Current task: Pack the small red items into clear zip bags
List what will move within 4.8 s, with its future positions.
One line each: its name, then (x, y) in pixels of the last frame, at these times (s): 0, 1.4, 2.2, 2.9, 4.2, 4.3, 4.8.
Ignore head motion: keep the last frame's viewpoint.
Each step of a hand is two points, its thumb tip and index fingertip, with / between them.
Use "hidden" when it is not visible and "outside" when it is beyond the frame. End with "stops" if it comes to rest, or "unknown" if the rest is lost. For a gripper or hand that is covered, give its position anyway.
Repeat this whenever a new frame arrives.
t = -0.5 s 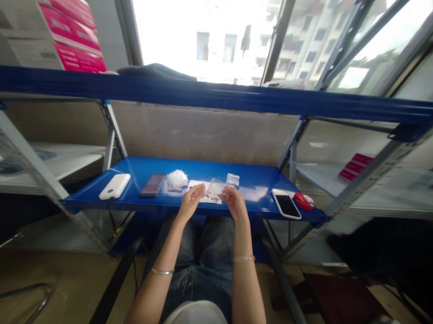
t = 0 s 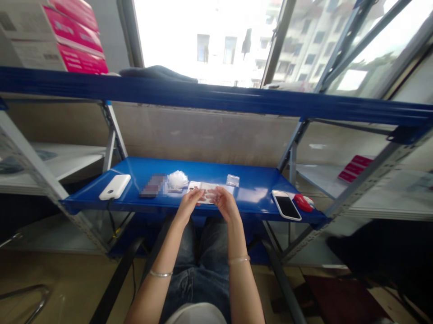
small clear zip bag: (209, 193) (205, 201) (201, 193) (200, 191) (203, 192) (204, 190) (196, 192)
left hand: (204, 191)/(205, 190) (206, 196)/(208, 194) (199, 191)/(200, 192) (192, 192)/(198, 190) (187, 190)/(190, 188) (186, 193)/(191, 191) unknown
right hand: (217, 188)/(216, 190) (207, 192)/(205, 199) (200, 191)/(200, 198) (199, 194)/(199, 201) (203, 187)/(202, 188) (199, 188)/(200, 188) (183, 197)/(193, 190)

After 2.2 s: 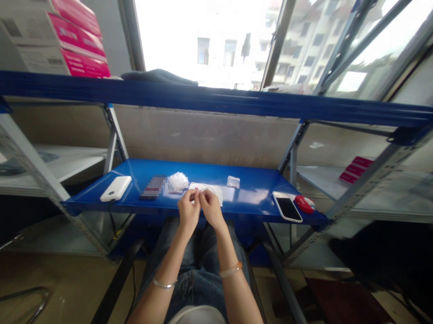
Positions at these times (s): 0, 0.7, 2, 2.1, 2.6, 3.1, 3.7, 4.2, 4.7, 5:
small clear zip bag: (201, 194) (200, 192) (204, 194) (204, 192) (196, 193) (202, 192) (236, 194) (249, 196) (247, 196) (245, 193)
left hand: (199, 192)/(200, 194) (193, 194)/(198, 192) (187, 192)/(190, 189) (186, 194)/(192, 192) unknown
right hand: (200, 192)/(201, 200) (199, 196)/(199, 203) (203, 188)/(202, 189) (199, 190)/(200, 189) (184, 198)/(194, 191) (191, 195)/(200, 190) (238, 191)/(238, 193) (254, 197)/(252, 197) (247, 197)/(246, 197) (240, 196)/(240, 193)

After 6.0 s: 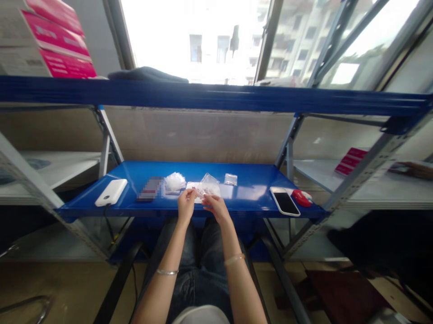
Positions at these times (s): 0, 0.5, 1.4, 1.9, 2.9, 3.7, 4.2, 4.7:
small clear zip bag: (208, 185) (201, 181) (199, 191) (199, 194) stops
left hand: (196, 191)/(196, 192) (191, 189)/(191, 190) (195, 193)/(194, 195) (196, 195)/(196, 196) (200, 197)/(200, 197) stops

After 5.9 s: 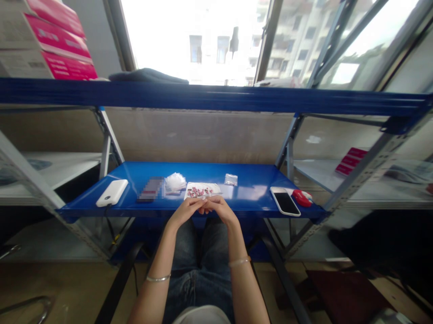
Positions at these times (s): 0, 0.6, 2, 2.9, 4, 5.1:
small clear zip bag: (204, 199) (206, 193) (176, 190) (173, 190) (170, 196) (170, 196)
small clear zip bag: hidden hidden hidden (230, 180) (215, 186) (205, 192)
left hand: (207, 200)/(205, 212) (202, 197)/(202, 209) (175, 194)/(170, 183) (180, 196)/(178, 189) (197, 192)/(197, 185) (202, 196)/(205, 190)
right hand: (203, 203)/(202, 212) (202, 202)/(212, 211) (181, 204)/(182, 193) (231, 186)/(230, 178) (222, 189)/(222, 189) (205, 192)/(202, 195)

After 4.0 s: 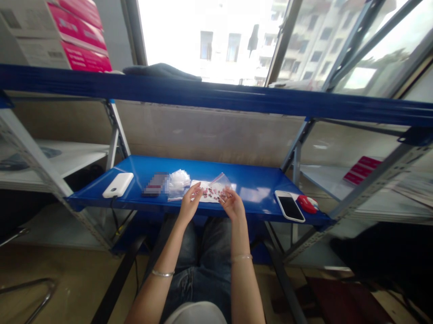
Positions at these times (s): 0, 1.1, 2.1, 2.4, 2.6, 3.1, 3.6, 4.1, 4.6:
small clear zip bag: (220, 185) (211, 192) (210, 192) (206, 193) (203, 193) (203, 193) (195, 191) stops
left hand: (202, 190)/(202, 184) (207, 195)/(211, 189) (206, 192)/(209, 190) (202, 189)/(204, 189) (200, 190)/(201, 191) (200, 191)/(202, 192) (193, 191)/(192, 188) (192, 196)/(198, 194) (193, 195)/(196, 188)
right hand: (227, 189)/(226, 189) (211, 191)/(207, 194) (208, 189)/(205, 194) (203, 189)/(202, 195) (200, 190)/(199, 197) (202, 192)/(202, 199) (199, 193)/(198, 200) (197, 195)/(197, 202) (196, 191)/(193, 197)

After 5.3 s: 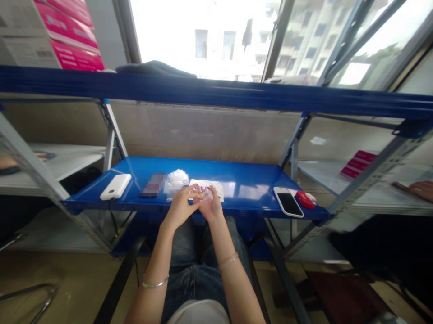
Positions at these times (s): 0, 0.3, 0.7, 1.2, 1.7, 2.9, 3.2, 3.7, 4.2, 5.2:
small clear zip bag: (206, 193) (209, 194) (207, 191) (223, 190) (244, 193) (218, 192) (208, 196) (207, 186) (204, 185) (202, 189)
small red items: hidden (206, 194) (200, 196) (200, 206) hidden hidden hidden hidden hidden hidden
left hand: (197, 202)/(203, 198) (191, 191)/(194, 187) (198, 195)/(205, 191) (197, 195)/(197, 197) (212, 183)/(210, 189) (214, 183)/(214, 185) (204, 187)/(204, 189) (204, 194)/(202, 198) (200, 193)/(199, 195) (203, 195)/(204, 195)
right hand: (211, 184)/(203, 187) (217, 185)/(213, 187) (197, 191)/(217, 183) (219, 189)/(230, 188) (249, 195)/(252, 195) (219, 187)/(219, 187) (217, 186)/(215, 185) (216, 187)/(214, 186) (210, 193)/(210, 197) (205, 195)/(205, 199)

